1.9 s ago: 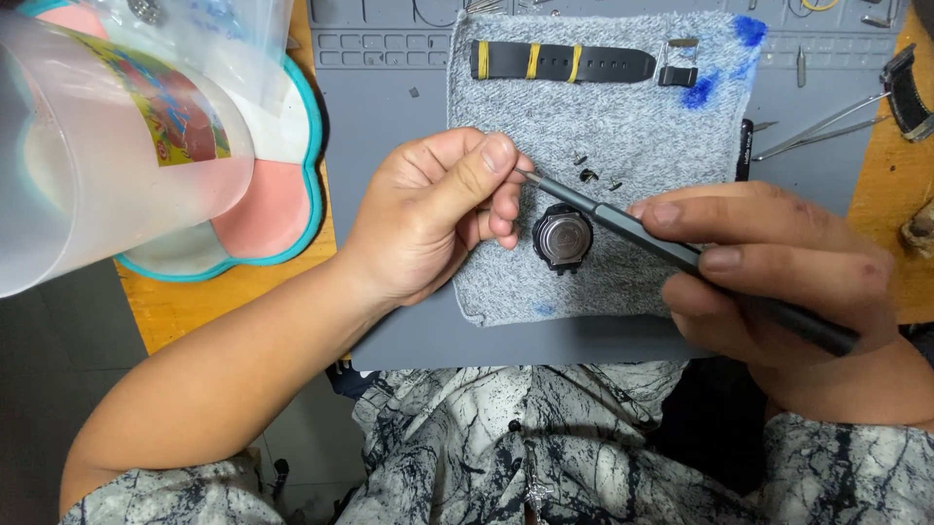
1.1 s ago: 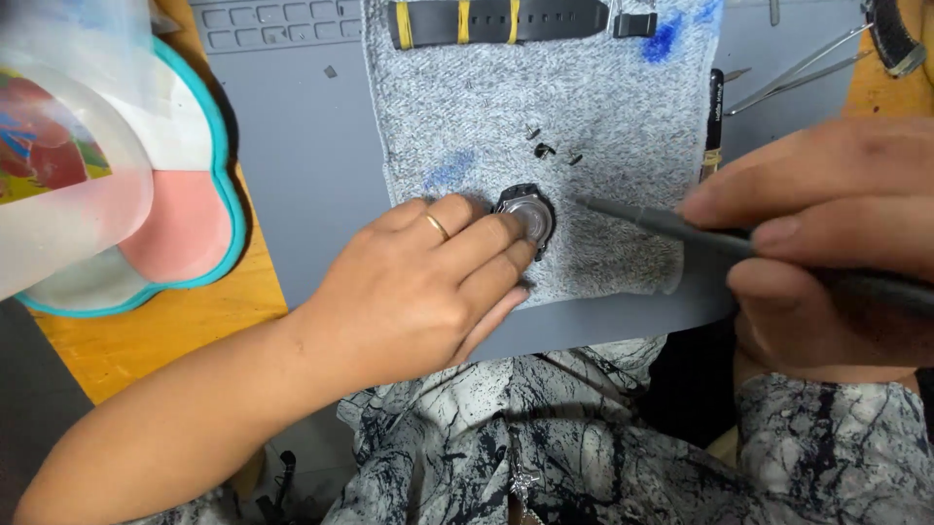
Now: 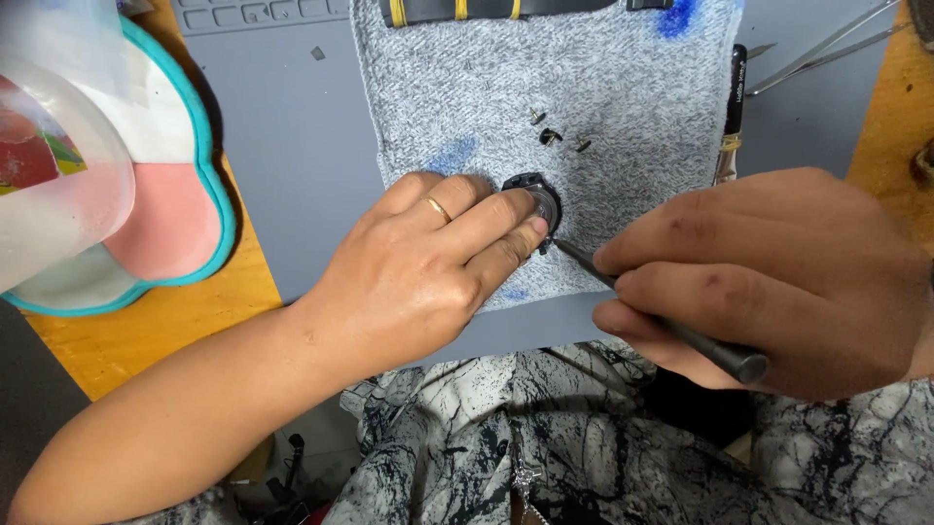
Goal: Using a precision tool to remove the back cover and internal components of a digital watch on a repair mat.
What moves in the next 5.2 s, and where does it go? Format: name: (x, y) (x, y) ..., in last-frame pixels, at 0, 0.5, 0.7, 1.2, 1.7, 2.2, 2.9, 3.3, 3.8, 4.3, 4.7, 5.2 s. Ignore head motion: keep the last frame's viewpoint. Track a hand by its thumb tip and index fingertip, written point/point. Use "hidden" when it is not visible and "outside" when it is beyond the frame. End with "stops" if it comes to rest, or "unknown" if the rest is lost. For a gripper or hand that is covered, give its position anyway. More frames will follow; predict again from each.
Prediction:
gray precision screwdriver: (654, 306) (643, 311) (643, 314) (652, 337) (658, 343) (680, 328) (652, 308) (636, 324) (662, 319) (644, 338) (653, 352) (631, 347)
black digital watch case with steel back: (530, 210) (532, 209) (535, 218) (535, 227) (542, 230) (538, 226) (532, 225) (533, 224) (532, 227) (534, 224) (531, 225) (522, 223)
left hand: (518, 240)/(539, 216) (518, 240)/(545, 212) (524, 250)/(542, 226) (513, 268)/(546, 231) (523, 273)/(549, 235) (512, 265)/(548, 231) (508, 263)/(543, 226) (509, 264)/(545, 227) (507, 268)/(544, 226) (507, 262)/(544, 226) (502, 264)/(542, 227) (504, 263)/(537, 230)
right hand: (615, 341)/(612, 300) (612, 360)/(598, 297) (591, 359)/(594, 292) (591, 353)/(653, 330) (599, 352)/(647, 331) (652, 350)/(662, 275) (606, 311)/(618, 282) (564, 327)/(626, 310) (601, 350)/(745, 307) (619, 336)/(700, 357) (617, 371)/(732, 365) (607, 340)/(701, 387)

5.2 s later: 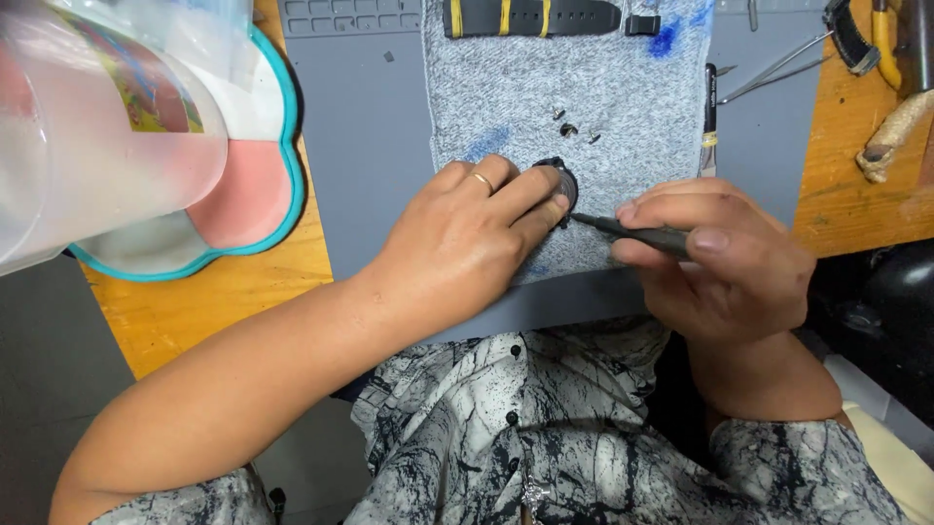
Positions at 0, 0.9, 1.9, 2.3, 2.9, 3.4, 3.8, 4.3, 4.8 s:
gray precision screwdriver: (649, 236) (661, 235) (674, 223) (664, 241) (672, 240) (678, 241) (680, 242) (705, 222) (807, 150)
left hand: (538, 222)/(562, 197) (546, 231)/(566, 195) (523, 246)/(568, 193) (524, 245)/(569, 192) (527, 245)/(569, 190) (549, 235)/(573, 193) (553, 233)/(572, 193) (553, 229)/(573, 189) (541, 235)/(576, 199)
right hand: (628, 250)/(700, 235) (625, 250)/(685, 234) (649, 261)/(737, 200) (658, 254)/(712, 225) (657, 258)/(726, 240) (642, 258)/(740, 245) (664, 255)/(729, 237) (671, 231)/(776, 203) (850, 143)/(840, 118)

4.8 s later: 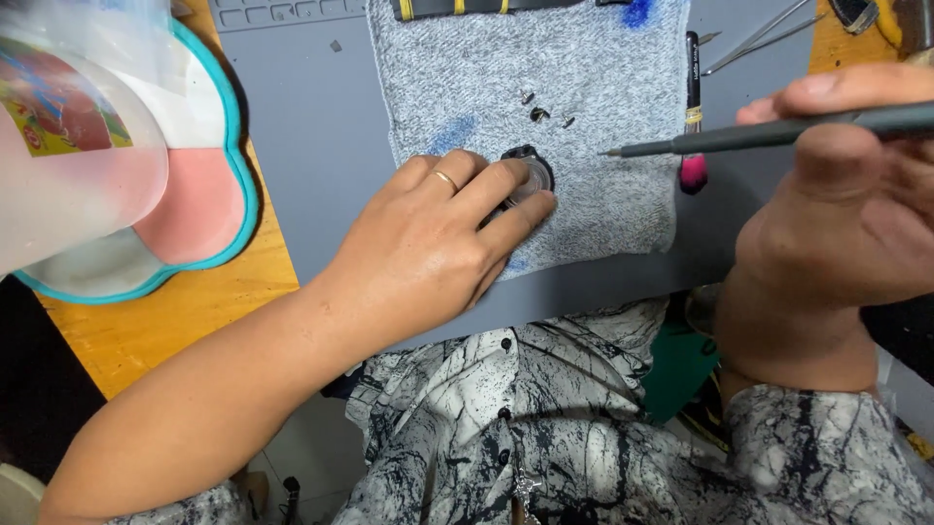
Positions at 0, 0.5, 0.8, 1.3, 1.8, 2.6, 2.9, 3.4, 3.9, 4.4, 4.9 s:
gray precision screwdriver: (788, 133) (809, 102) (806, 69) outside (693, 59) (711, 79) (706, 91) (695, 124) (696, 145) (698, 149) (688, 136)
left hand: (508, 233)/(543, 194) (529, 212)/(544, 175) (537, 235)/(468, 232) (520, 206)/(457, 220) (460, 109)/(508, 113) (444, 75)/(475, 115) (458, 93)/(492, 111) (460, 93)/(493, 121) (465, 101)/(496, 137) (458, 101)/(492, 132) (456, 92)/(490, 125)
right hand: (834, 126)/(827, 93) (882, 104)/(841, 56) (868, 75)/(817, 35) outside (752, 63)/outside (802, 81)/(837, 24) (755, 95)/(837, 55) (719, 116)/(804, 100) (719, 139)/(816, 133) (723, 157)/(787, 148) (722, 152)/(809, 125)

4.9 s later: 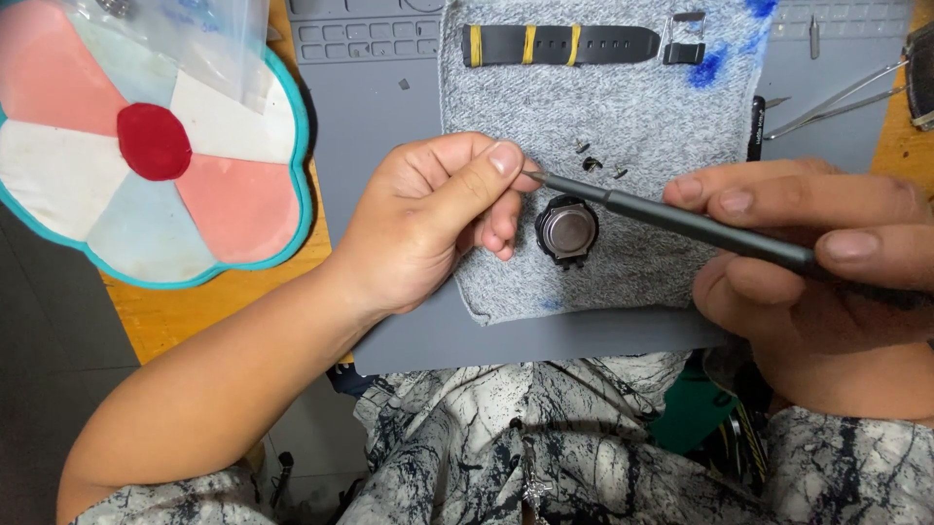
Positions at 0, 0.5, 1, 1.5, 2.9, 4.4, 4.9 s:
gray precision screwdriver: (730, 238) (724, 227) (756, 304) (763, 305) (690, 289) (684, 288) (674, 303)
left hand: (510, 156)/(536, 186) (493, 152)/(550, 157) (545, 249)/(579, 230) (569, 260)/(559, 205) (573, 247)/(564, 227) (573, 264)/(568, 235) (572, 263)/(567, 234)
right hand: (761, 260)/(852, 254) (745, 219)/(829, 227) (793, 342)/(822, 309) (759, 351)/(845, 319) (683, 347)/(717, 297) (672, 298)/(731, 300) (656, 323)/(710, 316)

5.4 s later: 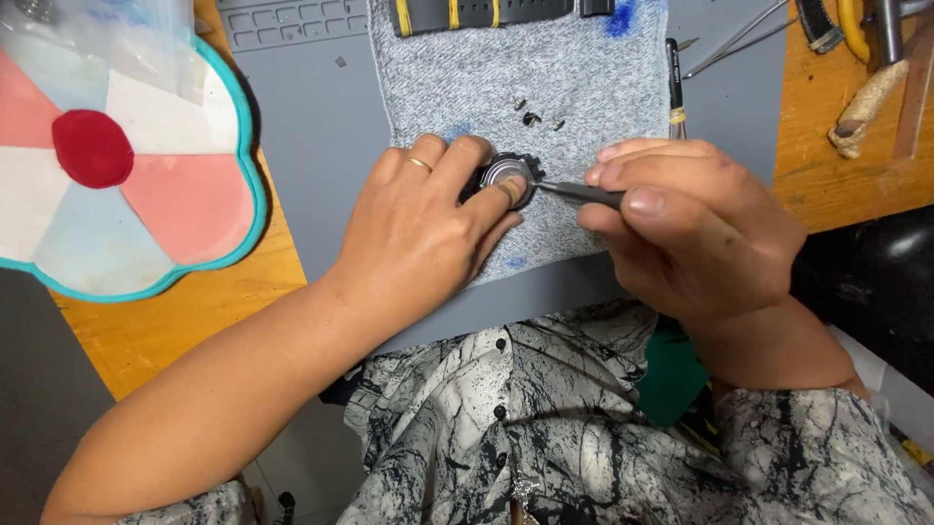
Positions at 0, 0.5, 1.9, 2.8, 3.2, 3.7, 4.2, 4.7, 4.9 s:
gray precision screwdriver: (598, 197) (600, 203) (611, 192) (614, 191) (619, 187) (625, 161) (621, 164) (601, 183) (589, 165)
right hand: (594, 214)/(635, 197) (615, 223)/(616, 220) (600, 211)/(628, 197) (611, 208)/(653, 187) (607, 206)/(648, 183) (626, 181)/(682, 152) (622, 189)/(688, 163) (606, 214)/(647, 197) (623, 200)/(619, 170)

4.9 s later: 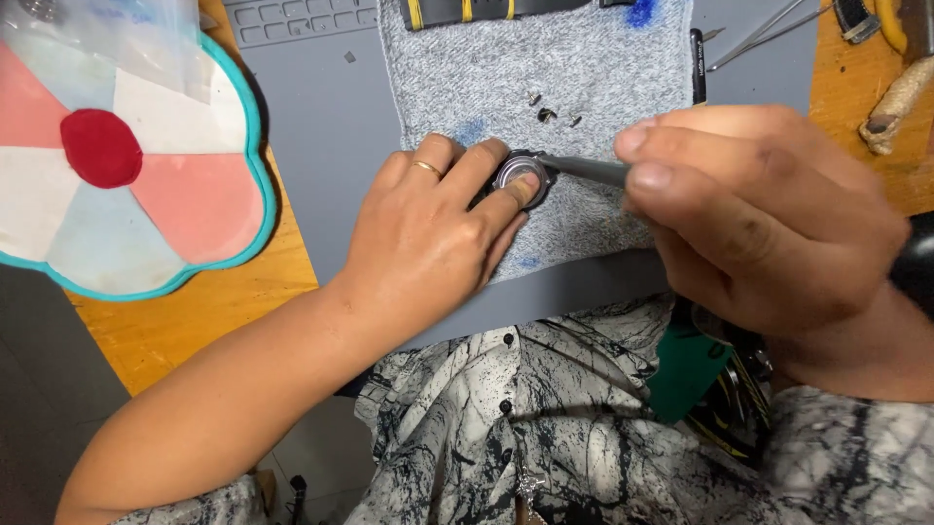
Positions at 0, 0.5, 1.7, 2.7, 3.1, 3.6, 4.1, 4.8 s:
gray precision screwdriver: (606, 172) hidden (567, 159) (623, 38) (625, 28) (629, 74) (644, 75) (640, 93)
black digital watch case with steel back: (521, 179) (521, 185) (545, 177) (540, 162) (520, 171) stops
left hand: (526, 205)/(529, 178) (527, 213)/(534, 185) (529, 192)/(527, 197) (523, 195)/(535, 182) (525, 162)/(519, 135) (456, 93)/(463, 103) (437, 81)/(464, 109) (442, 83)/(464, 116)
right hand: (640, 208)/(638, 179) (619, 179)/(617, 192) (576, 155)/(748, 155) (621, 28)/(645, 32) (646, 5)/(657, 29) (662, 82)/(664, 63) (693, 54)/(706, 41) (674, 83)/(683, 71)

